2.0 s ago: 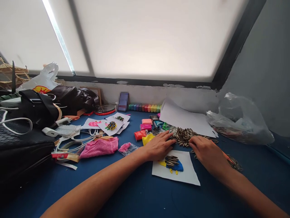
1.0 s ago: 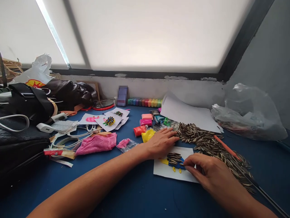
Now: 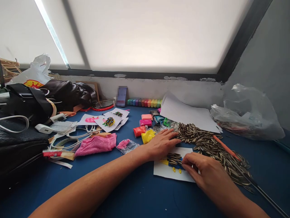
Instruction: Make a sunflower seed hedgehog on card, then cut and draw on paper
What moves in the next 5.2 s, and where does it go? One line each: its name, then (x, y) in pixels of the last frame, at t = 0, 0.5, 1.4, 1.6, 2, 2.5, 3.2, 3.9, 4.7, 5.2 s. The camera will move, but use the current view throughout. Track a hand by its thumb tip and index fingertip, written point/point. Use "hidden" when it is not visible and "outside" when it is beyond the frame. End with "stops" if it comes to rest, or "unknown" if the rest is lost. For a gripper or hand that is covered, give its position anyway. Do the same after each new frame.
striped sunflower seed: hidden hidden hidden hidden hidden (195, 153) (186, 169) hidden hidden hidden
left hand: (169, 147)/(180, 142) (171, 146)/(181, 142) (173, 145)/(179, 142) (175, 144)/(175, 145) (174, 145)/(175, 146) (175, 144)/(175, 146) (174, 144)/(175, 145) (175, 135)/(176, 138) (160, 167)/(172, 158) (162, 169)/(173, 163)
right hand: (185, 161)/(185, 171) (183, 160)/(184, 171) (205, 148)/(201, 150) (199, 148)/(195, 149) (198, 143)/(195, 149) (192, 153)/(188, 152) (190, 166)/(188, 173) (192, 154)/(193, 161) (188, 154)/(181, 154) (188, 155)/(181, 154)

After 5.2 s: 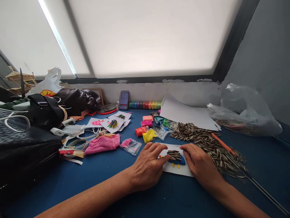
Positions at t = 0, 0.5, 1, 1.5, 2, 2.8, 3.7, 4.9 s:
left hand: (161, 164)/(171, 159) (161, 164)/(171, 159) (161, 164)/(171, 160) (166, 158)/(172, 145) (173, 173)/(174, 147) (172, 173)/(175, 148) (173, 173)/(175, 149) (172, 146)/(171, 145)
right hand: (185, 151)/(179, 150) (184, 151)/(178, 150) (184, 151)/(179, 151) (187, 147)/(182, 146) (185, 161)/(185, 168) (183, 159)/(183, 167) (184, 160)/(184, 163) (187, 139)/(185, 141)

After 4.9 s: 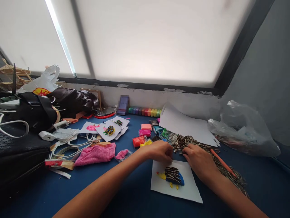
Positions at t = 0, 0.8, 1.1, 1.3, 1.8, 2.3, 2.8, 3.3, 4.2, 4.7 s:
striped sunflower seed: hidden hidden (190, 165) (186, 165) (181, 171) (179, 171) (178, 171) (178, 171) hidden hidden
striped sunflower seed: hidden hidden hidden hidden hidden hidden hidden hidden (175, 150) (188, 159)
left hand: (170, 161)/(169, 160) (170, 158)/(172, 160) (172, 160)/(174, 163) (174, 163)/(175, 163) (173, 163)/(175, 164) (174, 163)/(175, 163) (174, 163)/(175, 163) (174, 164)/(175, 163) (170, 158)/(174, 160) (171, 158)/(173, 160)
right hand: (185, 153)/(183, 156) (187, 158)/(184, 162) (188, 165)/(184, 164) (186, 166)/(182, 169) (185, 170)/(180, 173) (182, 170)/(179, 175) (182, 169)/(179, 176) (183, 170)/(178, 172) (178, 148)/(176, 152) (189, 158)/(184, 161)

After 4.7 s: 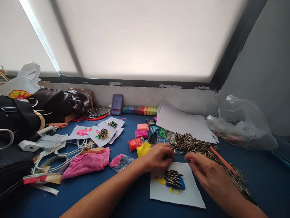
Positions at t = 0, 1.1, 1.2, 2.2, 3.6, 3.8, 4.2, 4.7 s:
striped sunflower seed: (188, 160) (182, 176) (184, 178) (181, 177) hidden hidden hidden hidden
left hand: (170, 160)/(173, 161) (173, 164)/(174, 163) (173, 164)/(173, 163) (175, 168)/(174, 163) stops
right hand: (189, 160)/(185, 163) (189, 177)/(180, 178) (189, 178)/(183, 182) (185, 176)/(182, 182) (192, 156)/(188, 158) (188, 156)/(187, 158) (189, 155)/(187, 158) (194, 174)/(189, 173)

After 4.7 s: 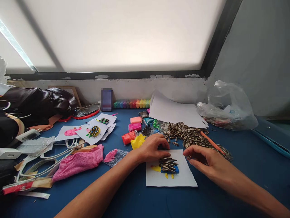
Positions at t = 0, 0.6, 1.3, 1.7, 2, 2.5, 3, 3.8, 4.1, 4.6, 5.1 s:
striped sunflower seed: (188, 157) (184, 164) (178, 166) (176, 166) (176, 166) (175, 167) hidden hidden hidden hidden hidden
striped sunflower seed: hidden hidden hidden hidden hidden hidden hidden (182, 146) (185, 152) (181, 170) (179, 170)
right hand: (187, 158)/(182, 157) (184, 162)/(182, 168) (181, 163)/(181, 171) (181, 164)/(180, 171) (180, 164)/(180, 172) (179, 164)/(180, 172) (191, 149)/(190, 153) (186, 145)/(184, 149) (187, 151)/(187, 157) (186, 169)/(188, 177) (184, 167)/(185, 176)

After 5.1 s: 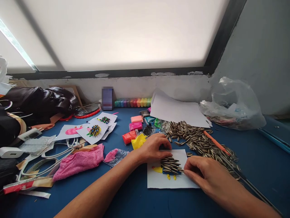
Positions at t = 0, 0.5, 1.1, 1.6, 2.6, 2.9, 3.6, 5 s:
right hand: (186, 168)/(188, 178) (185, 169)/(188, 179) (184, 169)/(188, 179) (187, 170)/(190, 178) (184, 142)/(183, 146) (188, 143)/(185, 145) (185, 140)/(183, 144) (182, 159)/(181, 166)

